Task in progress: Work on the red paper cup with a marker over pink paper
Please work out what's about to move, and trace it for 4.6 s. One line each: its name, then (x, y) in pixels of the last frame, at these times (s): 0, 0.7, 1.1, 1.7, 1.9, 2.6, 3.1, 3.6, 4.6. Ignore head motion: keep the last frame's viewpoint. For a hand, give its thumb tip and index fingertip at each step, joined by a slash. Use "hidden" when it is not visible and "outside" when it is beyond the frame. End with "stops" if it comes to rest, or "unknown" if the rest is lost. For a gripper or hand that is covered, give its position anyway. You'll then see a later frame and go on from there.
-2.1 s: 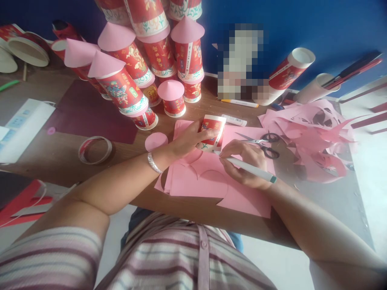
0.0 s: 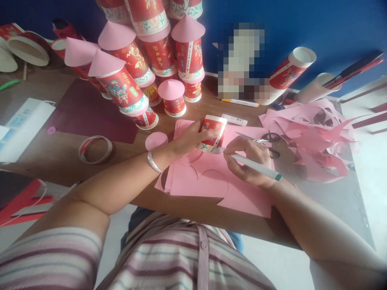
white marker with green end: (250, 164) (247, 165) (244, 167) (246, 165) (248, 167) (243, 168) (243, 167) (243, 166) (248, 165)

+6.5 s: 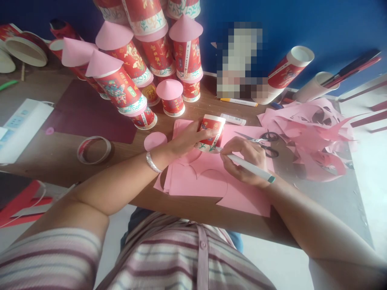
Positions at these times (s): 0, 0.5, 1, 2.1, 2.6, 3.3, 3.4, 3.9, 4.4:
white marker with green end: (246, 164) (250, 163) (248, 163) (252, 158) (252, 157) (249, 162) (247, 164) (245, 167) (253, 156)
left hand: (223, 132)/(211, 133) (224, 128)/(213, 136) (217, 123)/(216, 129) (222, 128)/(214, 129) (220, 128)/(214, 128) (224, 126)/(215, 128) (224, 126)/(213, 128) (224, 127)/(216, 127) unknown
right hand: (224, 152)/(223, 158) (226, 153)/(225, 158) (224, 155)/(222, 159) (228, 147)/(231, 151) (228, 146)/(230, 150) (225, 151)/(224, 155) (223, 152)/(223, 156) (221, 155)/(219, 161) (228, 147)/(231, 148)

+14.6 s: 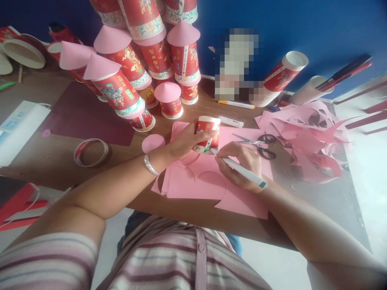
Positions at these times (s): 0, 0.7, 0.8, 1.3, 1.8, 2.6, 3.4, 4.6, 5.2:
left hand: (224, 133)/(212, 133) (224, 134)/(212, 130) (223, 133)/(212, 132) (223, 133)/(212, 138) (223, 133)/(214, 139) (215, 121)/(213, 125) (220, 125)/(215, 126) (217, 128)/(216, 123) (220, 129)/(218, 124)

